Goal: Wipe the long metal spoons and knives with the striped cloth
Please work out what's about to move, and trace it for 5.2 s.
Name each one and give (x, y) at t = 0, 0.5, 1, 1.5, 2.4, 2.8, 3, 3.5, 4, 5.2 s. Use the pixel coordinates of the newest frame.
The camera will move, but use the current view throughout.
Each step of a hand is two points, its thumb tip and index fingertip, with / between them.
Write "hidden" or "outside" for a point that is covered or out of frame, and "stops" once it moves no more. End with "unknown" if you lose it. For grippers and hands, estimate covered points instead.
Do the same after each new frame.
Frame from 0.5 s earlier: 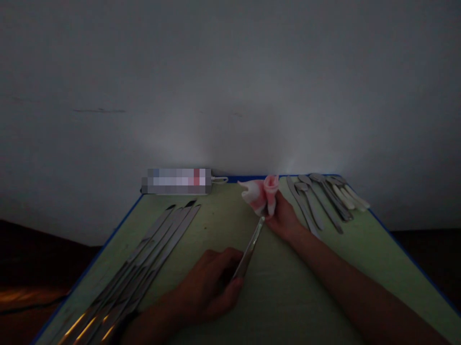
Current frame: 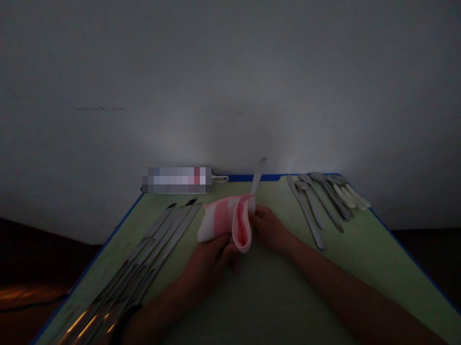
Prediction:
pink and white striped cloth: (229, 220) (252, 200) (246, 203) (233, 220) (249, 203) (239, 210) (233, 218) (233, 218) (245, 203) (238, 213)
metal table knife: (246, 217) (254, 233) (252, 224) (247, 216) (257, 214) (256, 207) (250, 210) (250, 209) (248, 223) (247, 225)
left hand: (238, 244)/(234, 265) (243, 280)/(231, 295) (248, 260)/(244, 279) (246, 256)/(239, 276) (247, 261)/(248, 251) (240, 243)/(239, 248) (238, 241)/(240, 262) (239, 241)/(239, 266) (243, 249)/(244, 265) (248, 262)/(238, 274)
right hand: (244, 212)/(237, 221) (261, 189)/(253, 192) (259, 193)/(252, 202) (249, 200)/(246, 216) (256, 193)/(248, 197) (250, 201)/(242, 206) (243, 213)/(235, 218) (245, 208)/(241, 216) (257, 193)/(251, 205) (247, 202)/(244, 214)

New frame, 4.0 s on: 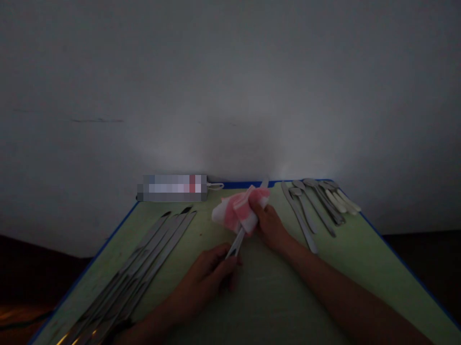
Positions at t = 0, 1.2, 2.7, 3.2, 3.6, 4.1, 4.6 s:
pink and white striped cloth: (240, 210) (233, 220) (212, 208) (226, 203) (226, 199) (230, 197) (216, 209)
metal table knife: (243, 230) (241, 232) (224, 214) (224, 221) (225, 218) (228, 215) (222, 219)
left hand: (238, 256)/(238, 273) (243, 270)/(233, 283) (213, 229)/(216, 243) (219, 236)/(225, 248) (219, 232)/(224, 246) stops
right hand: (251, 200)/(246, 212) (241, 209)/(238, 221) (220, 197)/(225, 214) (236, 190)/(233, 208) (233, 186)/(230, 198) (242, 182)/(233, 193) (224, 197)/(225, 216)

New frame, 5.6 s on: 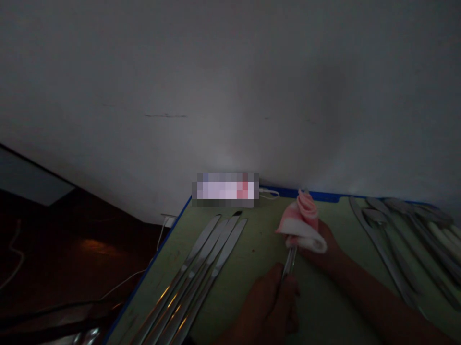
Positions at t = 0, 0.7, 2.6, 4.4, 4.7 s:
pink and white striped cloth: hidden (315, 211) (286, 238) (343, 203) (326, 241)
metal table knife: (292, 249) (303, 248) (313, 254) (351, 285) (333, 265)
left hand: (297, 273)/(297, 293) (291, 294)/(294, 269) (301, 290)/(302, 280) (340, 341)/outside (325, 324)/outside

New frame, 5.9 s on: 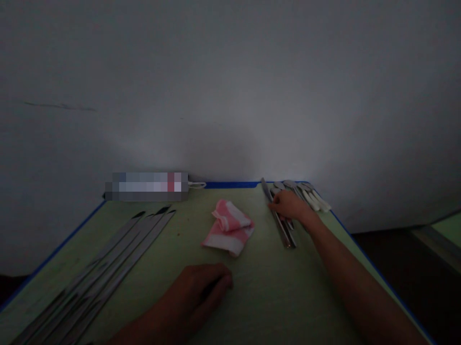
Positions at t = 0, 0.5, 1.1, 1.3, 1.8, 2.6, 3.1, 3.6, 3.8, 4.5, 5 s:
pink and white striped cloth: (229, 228) (229, 228) (220, 228) (217, 230) (217, 231) (216, 229) (217, 221) (222, 226) (230, 210) (226, 207) (231, 217)
metal table knife: (130, 269) (130, 269) (130, 269) (127, 272) (119, 278) (131, 269) (141, 261) (150, 254) (166, 253) (189, 246) (203, 241)
left hand: (230, 281)/(221, 300) (231, 280)/(223, 299) (204, 255)/(205, 261) (167, 242)/(180, 226) (149, 250)/(151, 236) (160, 251)/(163, 243) unknown
right hand: (270, 206)/(275, 213) (271, 206)/(275, 206) (225, 223)/(226, 226) (225, 224)/(225, 226) (225, 225)/(226, 227) (224, 232)/(225, 214) (230, 227)/(228, 210) (241, 206)/(237, 203) (253, 200)/(251, 197) (243, 211)/(234, 205) (246, 202)/(226, 212)

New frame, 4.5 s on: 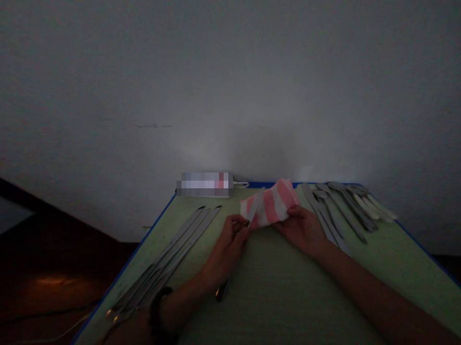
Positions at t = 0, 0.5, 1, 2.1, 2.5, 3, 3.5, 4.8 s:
pink and white striped cloth: (270, 205) (276, 215) (262, 212) (268, 213) (262, 220) (275, 208) (265, 215) (263, 217)
metal table knife: (243, 237) (254, 234) (263, 238) (271, 223) (273, 219) (279, 236) (276, 226) (275, 227)
left hand: (247, 227)/(247, 224) (257, 233)/(249, 235) (263, 252)/(257, 252) unknown
right hand: (287, 210)/(277, 204) (290, 202)/(271, 210) (274, 209)/(270, 209) (278, 205)/(272, 211) (270, 217)/(261, 221) (288, 194)/(278, 196) (274, 208)/(268, 209) (273, 211)/(267, 211)

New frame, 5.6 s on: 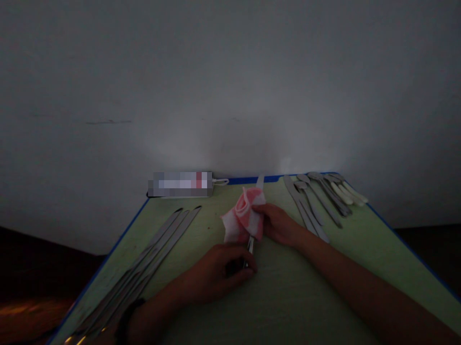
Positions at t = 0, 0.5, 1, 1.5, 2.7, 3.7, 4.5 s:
pink and white striped cloth: (243, 215) (244, 215) (244, 215) (244, 215) (240, 214) (249, 204) (250, 202)
metal table knife: (254, 225) (253, 225) (254, 226) (254, 226) (249, 210) (252, 215) (256, 220)
left hand: (251, 273)/(255, 274) (251, 273)/(254, 273) (252, 273)/(255, 274) (251, 274)/(255, 274) (247, 252)/(250, 252) (249, 256)/(253, 256) (249, 258)/(255, 258)
right hand: (253, 207)/(248, 208) (253, 207)/(248, 208) (253, 207)/(249, 208) (253, 208)/(248, 208) (254, 215)/(250, 212) (260, 202)/(255, 202) (259, 201)/(256, 197)

